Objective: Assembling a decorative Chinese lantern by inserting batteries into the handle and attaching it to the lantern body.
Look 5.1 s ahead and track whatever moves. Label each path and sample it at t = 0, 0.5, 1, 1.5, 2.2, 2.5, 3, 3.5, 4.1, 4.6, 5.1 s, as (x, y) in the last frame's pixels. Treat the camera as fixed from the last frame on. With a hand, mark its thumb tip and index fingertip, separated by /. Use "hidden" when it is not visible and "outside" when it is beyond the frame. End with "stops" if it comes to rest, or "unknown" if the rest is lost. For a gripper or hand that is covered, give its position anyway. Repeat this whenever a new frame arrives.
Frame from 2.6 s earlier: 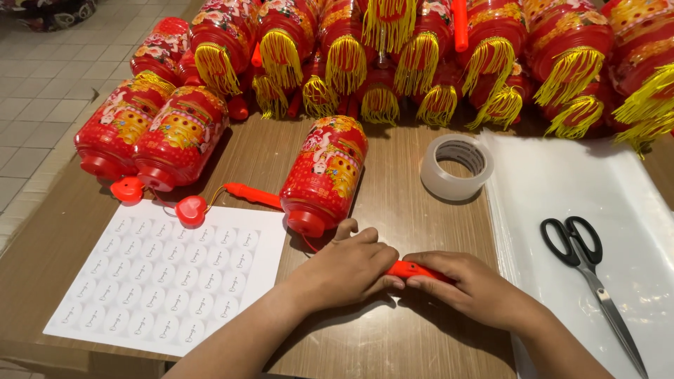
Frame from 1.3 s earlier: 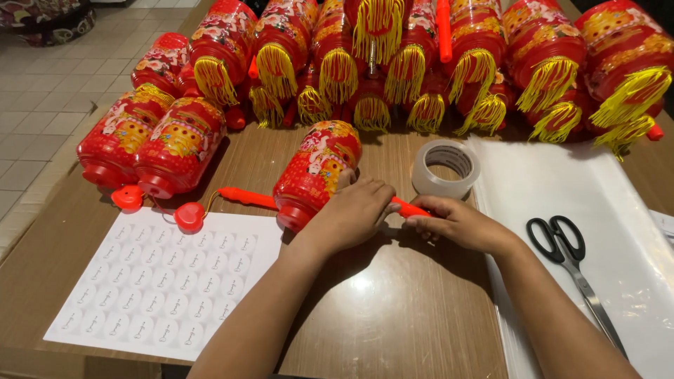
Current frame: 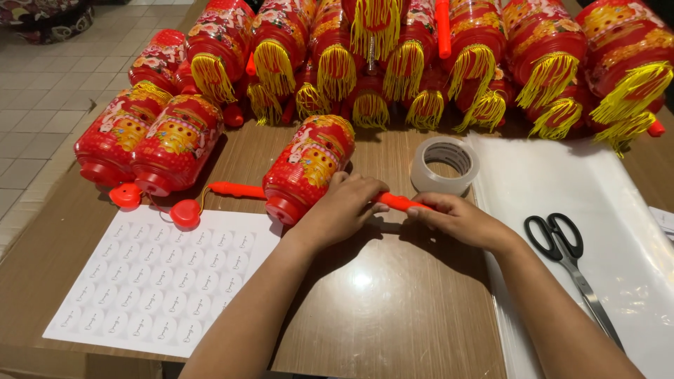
red handle tube: (409, 205) (412, 198) (416, 202) (416, 204) (412, 204) (412, 205) (422, 192) (425, 191) (421, 192) (419, 198) (441, 184)
red heart-shaped pendant: hidden hidden hidden hidden hidden hidden (352, 234) (338, 229) stops
blue and white battery: hidden hidden hidden hidden hidden hidden (397, 185) (403, 177) (385, 194) (386, 219) (394, 220)
left hand: (389, 211)/(387, 194) (391, 199)/(392, 187) (393, 201)/(391, 193) (391, 210)/(393, 191) (392, 202)/(390, 190) (394, 206)/(388, 191) (385, 185)/(376, 190) (393, 232)/(392, 209) (349, 168)/(393, 180) (352, 177)/(416, 187) (358, 181)/(417, 195)
right hand: (409, 214)/(403, 217) (412, 211)/(416, 193) (414, 212)/(408, 198) (412, 216)/(407, 206) (409, 216)/(406, 203) (407, 215)/(399, 206) (419, 205)/(419, 190) (416, 207)/(416, 192) (426, 207)/(422, 185) (434, 203)/(424, 183) (452, 194)/(442, 172)

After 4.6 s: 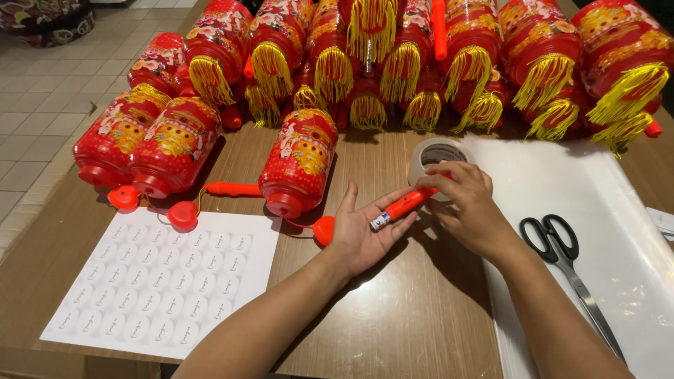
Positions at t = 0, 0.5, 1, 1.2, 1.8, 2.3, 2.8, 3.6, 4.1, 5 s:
red handle tube: (413, 200) (435, 187) (414, 197) (433, 183) (425, 223) (423, 236) (423, 236) (423, 236) (423, 236) (417, 234)
red handle cap on wire: hidden hidden hidden hidden (374, 220) (374, 220) (374, 220) (374, 220) (374, 220) (372, 206)
blue and white battery: (380, 221) (389, 223) (395, 227) (392, 223) (363, 200) (387, 225) (394, 221) (417, 188) (393, 173) (390, 174)
blue and white battery: hidden hidden (380, 222) (385, 214) (355, 193) (384, 216) (386, 221) (378, 171) stops
left hand: (346, 180)/(410, 190) (353, 183)/(412, 198) (365, 184)/(411, 201) (372, 183)/(411, 198) (346, 171)/(377, 168) (377, 186)/(408, 199) (381, 183)/(410, 201) (387, 176)/(380, 163) (385, 174)/(384, 162) (384, 208)/(364, 199)
right hand: (429, 205)/(418, 185) (447, 196)/(436, 174) (430, 202)/(414, 187) (446, 184)/(434, 173) (424, 234)/(425, 216) (398, 235)/(392, 209) (398, 231)/(389, 209) (406, 189)/(408, 176) (388, 177)/(386, 158) (401, 238)/(410, 221)

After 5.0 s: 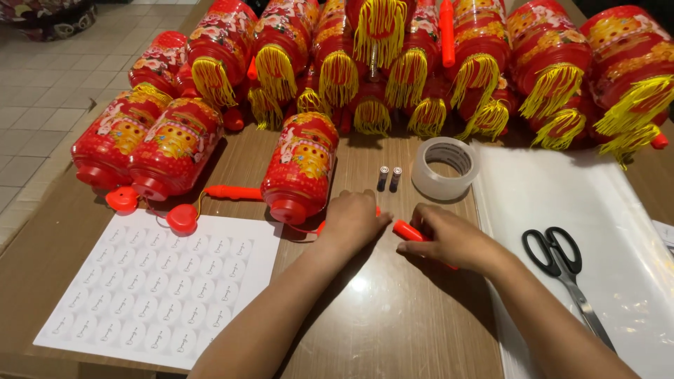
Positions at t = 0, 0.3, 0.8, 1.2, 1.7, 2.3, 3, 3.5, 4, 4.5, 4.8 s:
red handle tube: (421, 241) (418, 221) (418, 226) (413, 223) (408, 224) (404, 230) (414, 226) (408, 221) stops
left hand: (388, 213)/(366, 204) (383, 212)/(380, 197) (376, 232)/(378, 218) (377, 226)/(381, 213) (378, 226)/(382, 215) (379, 229)/(386, 216) (378, 225)/(384, 212) (378, 223)/(383, 209) (384, 224)/(388, 210) (385, 231)/(390, 213) (382, 221)/(385, 211)
right hand: (404, 245)/(414, 228) (396, 231)/(406, 217) (409, 234)/(404, 211) (407, 234)/(401, 207) (410, 240)/(398, 213) (407, 239)/(396, 220) (414, 234)/(406, 228) (423, 217)/(413, 222) (428, 209)/(429, 228) (427, 203)/(436, 233) (422, 204)/(426, 229)

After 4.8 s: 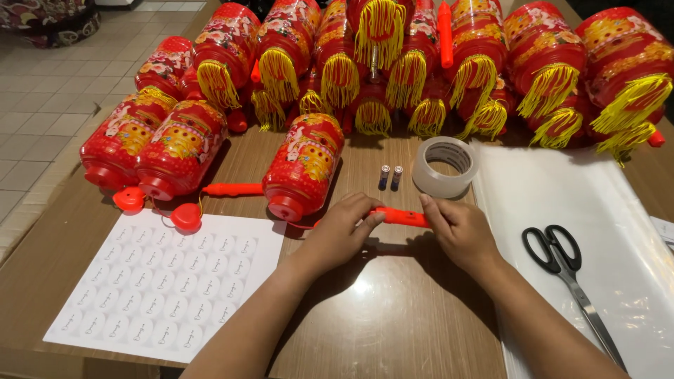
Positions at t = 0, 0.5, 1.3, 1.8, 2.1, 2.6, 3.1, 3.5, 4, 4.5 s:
red lantern body: (303, 165) (303, 165) (303, 165) (303, 165) (303, 165) (303, 165) (303, 165) (327, 169) (332, 180) (339, 163)
red handle tube: (409, 218) (406, 225) (414, 240) (409, 234) (407, 233) (414, 235) (441, 232) (448, 223) (445, 221) (487, 189)
red handle cap on wire: (377, 213) (378, 218) hidden hidden hidden hidden (405, 226) (419, 210) (415, 209) (479, 158)
red heart-shaped pendant: (318, 224) (318, 224) (318, 224) (318, 224) (324, 226) (334, 228) (343, 231) (376, 230) (397, 239) (452, 221)
left hand: (384, 218)/(387, 208) (385, 221)/(386, 212) (391, 237)/(392, 223) (393, 237)/(392, 224) (392, 233)/(389, 222) (397, 237)/(395, 221) (247, 160)/(273, 118) (289, 185)/(335, 151) (302, 201)/(334, 169) (333, 214)/(293, 138)
right hand: (422, 201)/(427, 226) (416, 209)/(426, 234) (407, 219)/(422, 256) (409, 217)/(418, 249) (410, 211)/(421, 244) (414, 209)/(414, 242) (436, 245)/(435, 234) (449, 238)/(437, 223) (448, 238)/(434, 220) (472, 203)/(457, 191)

